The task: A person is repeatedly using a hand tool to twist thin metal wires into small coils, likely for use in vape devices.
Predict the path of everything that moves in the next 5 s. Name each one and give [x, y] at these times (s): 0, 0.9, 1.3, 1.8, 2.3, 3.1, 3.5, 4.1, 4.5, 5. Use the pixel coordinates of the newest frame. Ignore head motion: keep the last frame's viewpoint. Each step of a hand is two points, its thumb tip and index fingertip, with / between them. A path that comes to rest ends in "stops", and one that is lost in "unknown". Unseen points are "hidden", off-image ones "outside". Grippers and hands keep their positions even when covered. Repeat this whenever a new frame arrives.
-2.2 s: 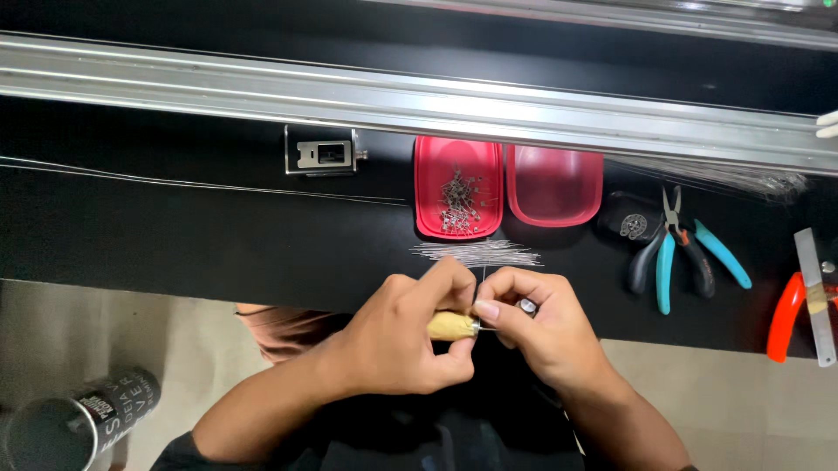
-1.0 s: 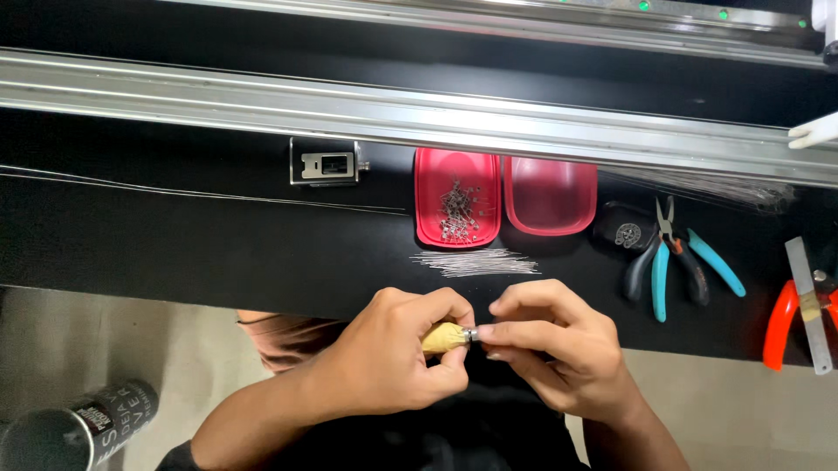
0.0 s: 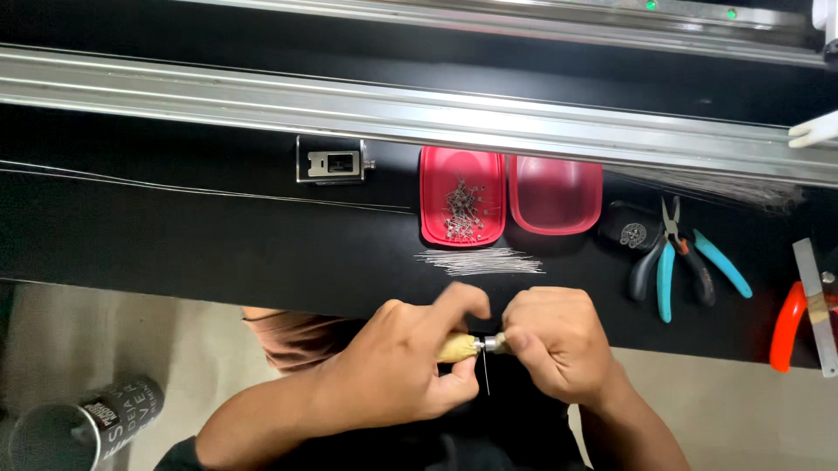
yellow-handled coiling rod tool: [458, 347] [447, 339] [422, 261] [416, 286] [432, 335] [447, 333] [455, 348] [428, 337] [451, 338] [466, 344]
metal-tipped wooden winding cap: [499, 343] [511, 330] hidden hidden hidden [515, 318] [516, 298] [499, 335] [503, 337] [508, 337]
short thin metal wire: [486, 370] [470, 336] hidden hidden hidden hidden hidden hidden hidden hidden
short thin metal wire: hidden hidden hidden hidden [517, 273] [480, 289] [483, 317] [482, 311] [481, 308] [485, 314]
left hand: [463, 362]/[476, 318] [458, 347]/[452, 328] [440, 262]/[456, 242] [433, 304]/[428, 276] [443, 361]/[448, 325] [463, 351]/[454, 317] [460, 354]/[471, 341] [438, 352]/[447, 340] [462, 351]/[468, 302] [470, 352]/[481, 348]
right hand: [517, 330]/[524, 352] [509, 343]/[514, 326] [511, 280]/[515, 254] [529, 261]/[521, 264] [489, 311]/[492, 314] [471, 319]/[486, 329] [495, 301]/[492, 304] [514, 342]/[498, 332] [499, 343]/[498, 337] [525, 332]/[503, 321]

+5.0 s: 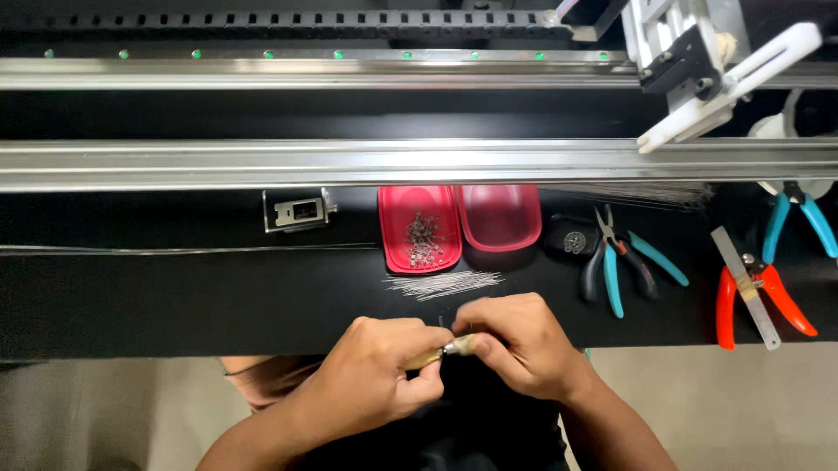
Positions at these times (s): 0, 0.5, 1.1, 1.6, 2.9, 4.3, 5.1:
yellow-handled coiling rod tool: [427, 358] [424, 358] [423, 348] [384, 292] [429, 355] [431, 361] [442, 362]
metal-tipped wooden winding cap: [462, 345] [461, 347] [467, 334] hidden [510, 329] [466, 353] [481, 349]
short thin metal wire: [441, 328] [449, 368] [441, 343] hidden hidden hidden hidden
short thin metal wire: hidden hidden hidden hidden [465, 323] hidden [462, 378]
left hand: [431, 366]/[441, 360] [434, 371]/[445, 329] [424, 356]/[423, 339] [405, 295]/[413, 276] [445, 374]/[435, 350] [442, 374]/[445, 356] [440, 369]/[456, 360]
right hand: [473, 338]/[459, 333] [470, 328]/[475, 354] [467, 341]/[470, 331] [456, 292]/[458, 276] [465, 321]/[464, 329] [484, 359]/[468, 348] [504, 344]/[481, 351]

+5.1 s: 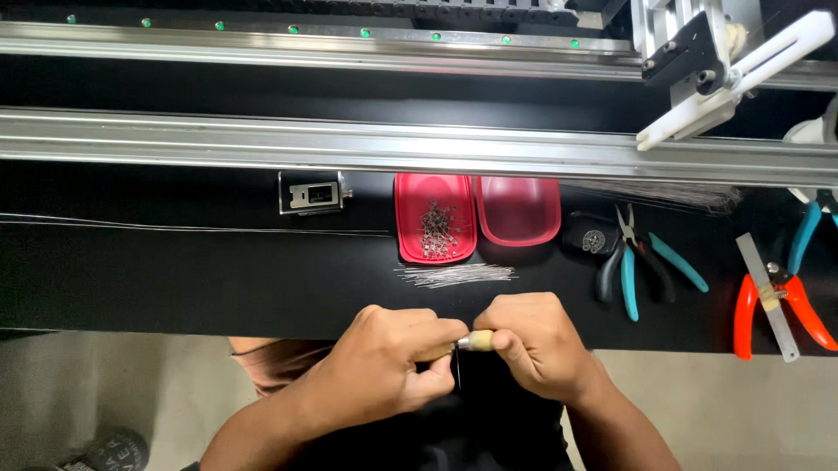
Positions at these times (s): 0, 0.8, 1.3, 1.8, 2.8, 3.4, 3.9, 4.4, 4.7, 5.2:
yellow-handled coiling rod tool: [439, 351] [435, 344] [413, 314] [398, 289] [417, 328] [394, 299] [398, 301] [437, 324] [441, 334] [440, 335]
metal-tipped wooden winding cap: [478, 340] [477, 333] [541, 289] hidden hidden hidden hidden [547, 316] [520, 319] [516, 323]
short thin metal wire: [458, 368] [455, 331] hidden hidden hidden hidden hidden hidden hidden hidden
short thin metal wire: hidden hidden hidden hidden hidden hidden hidden [513, 292] [483, 298] [477, 293]
left hand: [437, 357]/[453, 350] [439, 356]/[445, 337] [420, 323]/[429, 275] [416, 299]/[420, 230] [439, 339]/[426, 326] [424, 287]/[434, 285] [427, 287]/[438, 283] [454, 338]/[446, 319] [454, 353]/[449, 325] [465, 351]/[448, 317]
right hand: [500, 337]/[480, 342] [472, 344]/[476, 325] [527, 303]/[530, 290] [478, 273]/[475, 276] [490, 273]/[489, 266] [480, 279]/[479, 269] [491, 276]/[483, 284] [497, 306]/[496, 315] [473, 319]/[480, 329] [469, 318]/[473, 327]

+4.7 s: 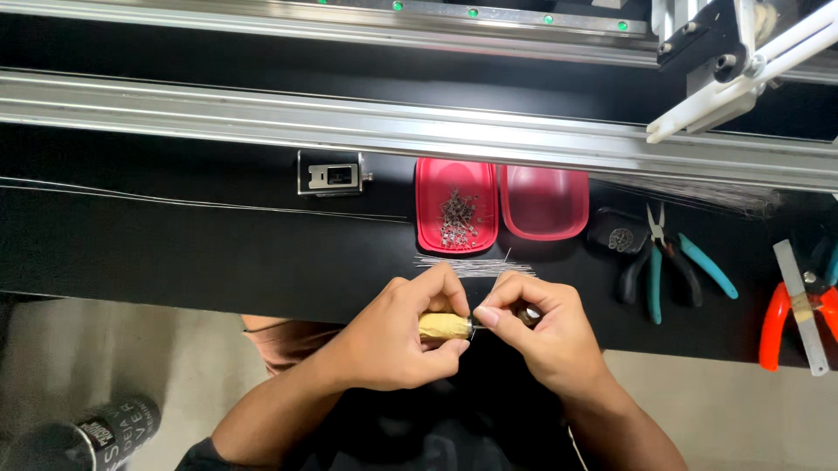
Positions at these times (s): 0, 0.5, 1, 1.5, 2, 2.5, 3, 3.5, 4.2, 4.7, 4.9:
yellow-handled coiling rod tool: [446, 326] [446, 326] [451, 329] [452, 329] [459, 335] [443, 332] [439, 331] [447, 334] [454, 342] stops
metal-tipped wooden winding cap: [528, 315] [522, 319] [526, 323] [521, 323] [517, 321] [523, 298] [498, 318] [492, 330] stops
short thin metal wire: [491, 292] [484, 286] [481, 288] [475, 288] [487, 284] [473, 321] [469, 334] [476, 343] [482, 348] [474, 356] [475, 350]
left hand: [459, 346]/[456, 317] [470, 344]/[454, 309] [470, 343]/[456, 313] [473, 342]/[455, 311] [472, 344]/[464, 308] [452, 346]/[461, 328] [450, 343]/[456, 329] [458, 349]/[465, 332] [461, 353]/[478, 336] [463, 355]/[457, 314] [458, 350]/[468, 335]
right hand: [479, 312]/[485, 323] [475, 311]/[478, 320] [478, 314]/[484, 325] [477, 315]/[484, 327] [482, 312]/[488, 323] [521, 309]/[518, 281] [512, 327]/[498, 312] [499, 336]/[491, 313] [519, 328]/[496, 335] [496, 330]/[495, 340] [496, 352]/[492, 308]

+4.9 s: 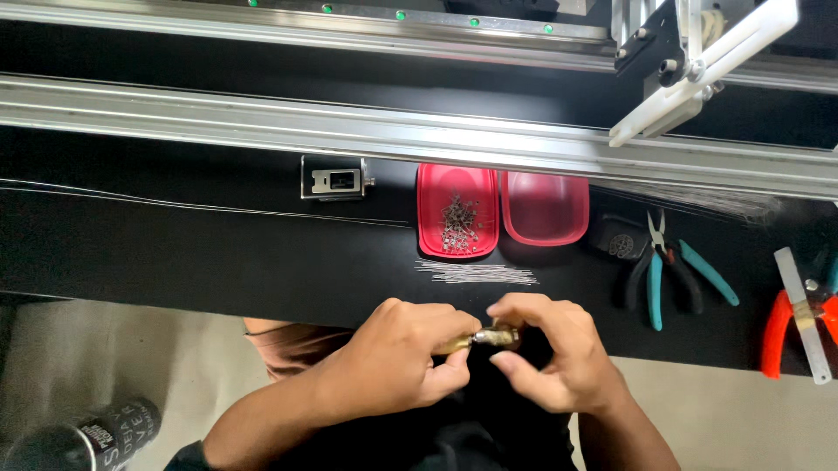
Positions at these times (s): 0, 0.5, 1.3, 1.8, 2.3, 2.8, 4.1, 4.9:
yellow-handled coiling rod tool: [454, 344] [455, 335] [412, 277] [427, 315] [450, 339] [455, 342] [439, 340] [459, 352]
metal-tipped wooden winding cap: [498, 338] [494, 332] hidden hidden [532, 327] [528, 331] [501, 337] [496, 346]
short thin metal wire: hidden hidden hidden hidden [493, 301] [491, 295] [466, 347] [483, 375]
left hand: [460, 355]/[470, 340] [460, 344]/[447, 329] [425, 279]/[452, 247] [438, 330]/[430, 308] [465, 358]/[460, 333] [467, 363]/[465, 332] [450, 357]/[454, 345] [463, 364]/[477, 340]
right hand: [498, 357]/[495, 314] [508, 318]/[515, 344] [501, 288]/[500, 270] [533, 278]/[525, 276] [486, 322]/[482, 329] [483, 320]/[483, 330] [515, 348]/[501, 339] [514, 331]/[520, 353]

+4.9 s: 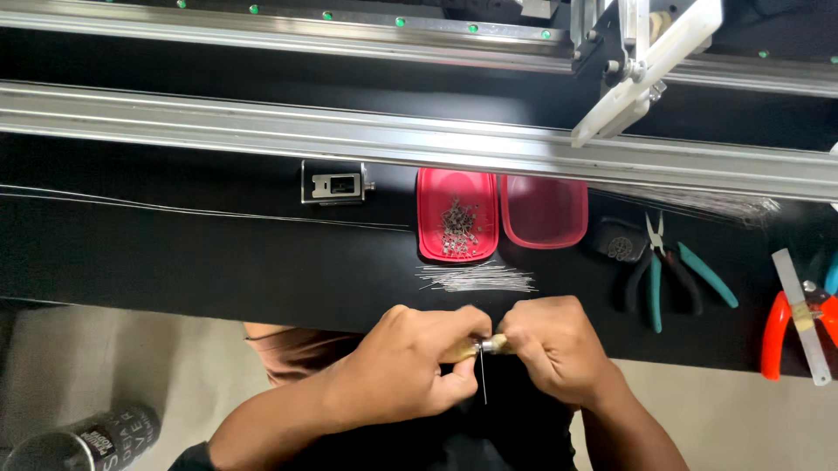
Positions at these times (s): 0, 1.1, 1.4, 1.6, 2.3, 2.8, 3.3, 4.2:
yellow-handled coiling rod tool: [460, 351] [454, 336] [419, 290] [411, 277] [440, 315] [455, 343] [451, 362] [444, 341]
metal-tipped wooden winding cap: [496, 344] [506, 325] [525, 324] [539, 323] [589, 320] [537, 315] [523, 315] [506, 337]
short thin metal wire: [483, 373] [476, 331] hidden hidden hidden hidden hidden hidden
short thin metal wire: hidden hidden hidden hidden [521, 319] [493, 308] [480, 328] hidden
left hand: [464, 363]/[477, 338] [465, 345]/[456, 329] [431, 295]/[446, 274] [428, 284]/[446, 261] [456, 328]/[449, 313] [468, 364]/[463, 340] [461, 371]/[473, 350] [455, 356]/[461, 341]
right hand: [514, 329]/[520, 352] [507, 336]/[506, 320] [523, 290]/[511, 277] [496, 289]/[490, 274] [551, 298]/[544, 304] [492, 301]/[496, 314] [496, 315]/[491, 319] [521, 347]/[512, 341]

